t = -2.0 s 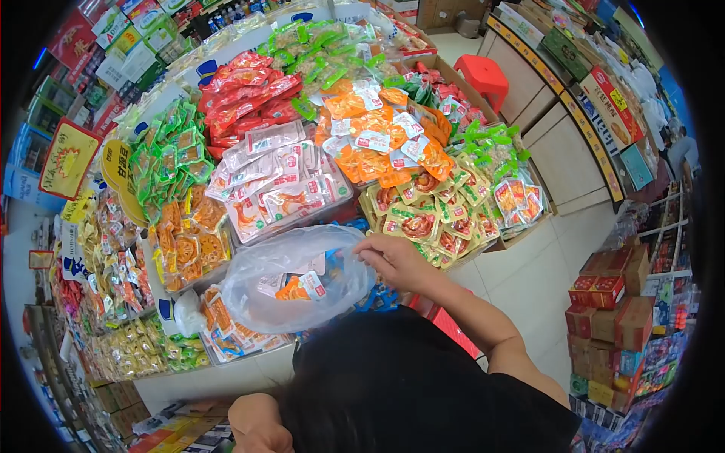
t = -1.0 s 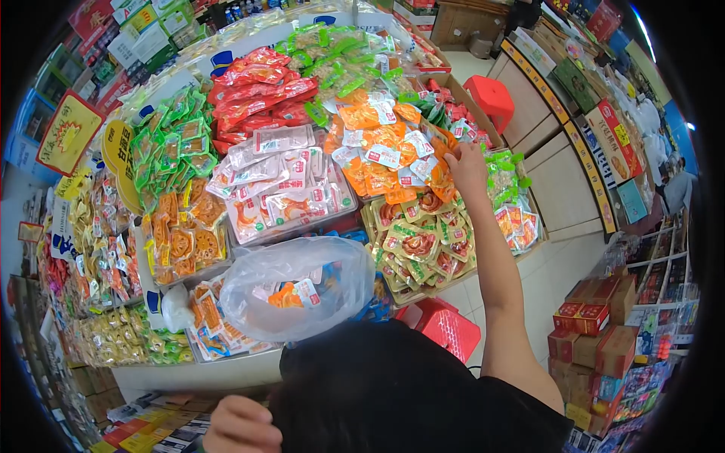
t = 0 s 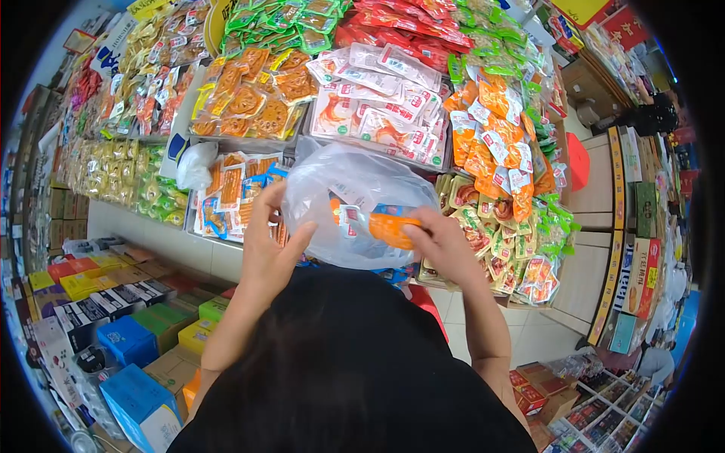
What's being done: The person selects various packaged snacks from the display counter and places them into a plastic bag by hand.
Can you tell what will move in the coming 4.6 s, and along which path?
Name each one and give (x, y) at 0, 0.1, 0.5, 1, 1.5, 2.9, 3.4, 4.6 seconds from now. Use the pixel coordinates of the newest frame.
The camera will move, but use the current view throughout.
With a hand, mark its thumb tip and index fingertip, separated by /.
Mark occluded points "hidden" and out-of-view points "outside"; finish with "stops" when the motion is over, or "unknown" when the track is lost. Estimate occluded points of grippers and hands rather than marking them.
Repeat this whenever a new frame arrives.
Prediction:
orange snack packet: (391, 230) (366, 221) (337, 221) (332, 213) (332, 215) hidden hidden (337, 203)
red snack packet: hidden hidden hidden hidden hidden (451, 32) (473, 39) (375, 84)
red snack packet: hidden hidden hidden hidden hidden hidden (459, 53) (414, 79)
left hand: (307, 225)/(284, 187) (308, 225)/(293, 196) (297, 224)/(293, 212) (288, 224)/(280, 195) (313, 264)/(293, 206) unknown
right hand: (408, 228)/(407, 228) (379, 227)/(379, 223) (395, 231)/(392, 217) (430, 214)/(442, 190) (421, 222)/(427, 207) (457, 40)/(455, 44) (489, 49)/(483, 48) (403, 76)/(403, 90)

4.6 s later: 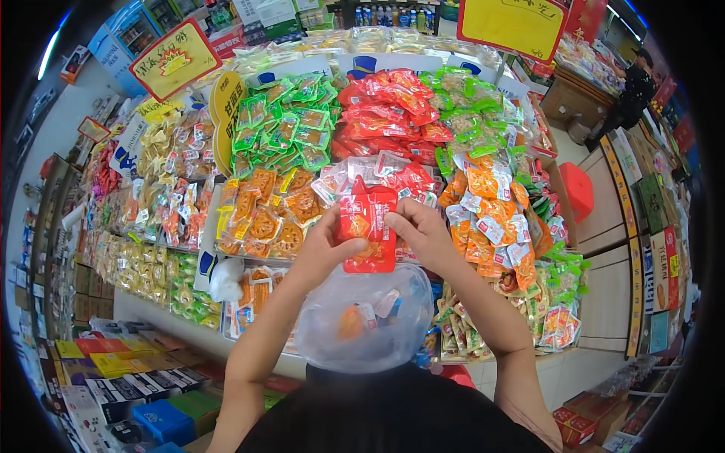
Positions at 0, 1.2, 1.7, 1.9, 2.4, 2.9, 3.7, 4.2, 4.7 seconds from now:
red snack packet: (368, 230) (404, 167) (404, 80) (387, 79) (387, 83) (387, 83) (387, 83) hidden hidden
red snack packet: (410, 180) (410, 180) (410, 180) (410, 180) (405, 183) (409, 131) hidden hidden hidden
left hand: (363, 239)/(351, 204) (335, 232)/(338, 220) (301, 277)/(307, 271) (298, 281)/(303, 276) (305, 283)/(311, 277) (305, 287)/(310, 282) (306, 287)/(312, 283) (311, 312)/(315, 306) (298, 325)/(297, 310)
right hand: (391, 215)/(393, 225) (420, 166)/(414, 168) (413, 80)/(409, 84) (400, 83)/(400, 89) (416, 191)/(409, 168) (419, 138)/(422, 130) (471, 123)/(470, 112) (514, 295)/(510, 293) (484, 322)/(494, 312)

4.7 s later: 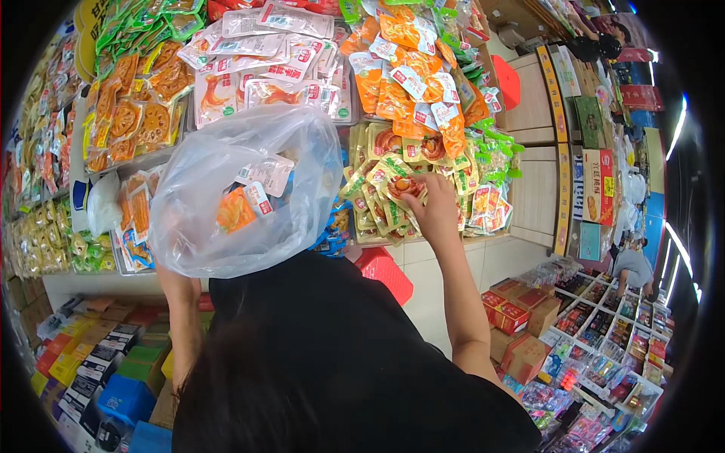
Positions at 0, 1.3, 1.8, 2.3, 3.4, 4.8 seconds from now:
yellow-green snack packet: (399, 182) (428, 177) (419, 174) (395, 175) (239, 212) (230, 206)
left hand: (171, 231)/(170, 212) (192, 250)/(186, 230) (192, 251)/(186, 231) (193, 249)/(189, 231) (197, 248)/(193, 234) (190, 253)/(182, 234)
right hand: (408, 194)/(420, 181) (431, 189)/(432, 172) (428, 188)/(428, 172) (407, 187)/(401, 168) (247, 218)/(262, 211) (466, 182)/(480, 178)

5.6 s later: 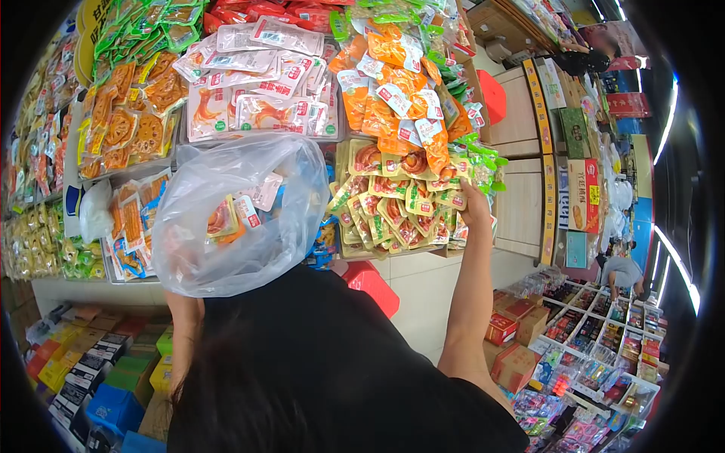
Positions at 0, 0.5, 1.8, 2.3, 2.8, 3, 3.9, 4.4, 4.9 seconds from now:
translucent plastic bag: (240, 215) (237, 215) (193, 228) (143, 271) (151, 319) (148, 297) (438, 105) (563, 112) (524, 93)
yellow-green snack packet: (452, 176) (456, 183) (197, 241) hidden hidden hidden hidden hidden hidden
left hand: (181, 258)/(177, 243) (152, 266)/(158, 249) (131, 290)/(120, 260) (99, 359)/(80, 310) (95, 326)/(88, 273) (118, 308)/(103, 263) (153, 274)/(129, 239) (174, 255)/(161, 228) (186, 234)/(181, 216)
right hand: (463, 178)/(459, 177) (475, 188)/(467, 178) (271, 194)/(277, 178) (172, 298)/(159, 285) (198, 336)/(169, 300) (236, 326)/(192, 279) (413, 95)/(423, 63) (584, 98)/(586, 92) (547, 99)/(554, 91)

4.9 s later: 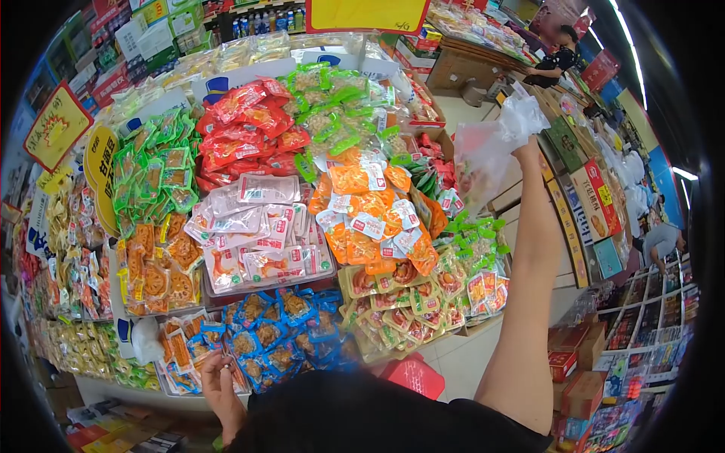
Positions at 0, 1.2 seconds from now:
translucent plastic bag: (493, 149) (438, 181)
left hand: (225, 370)/(219, 357) (171, 384)/(166, 378)
right hand: (515, 144)/(519, 131) (457, 203)/(453, 187)

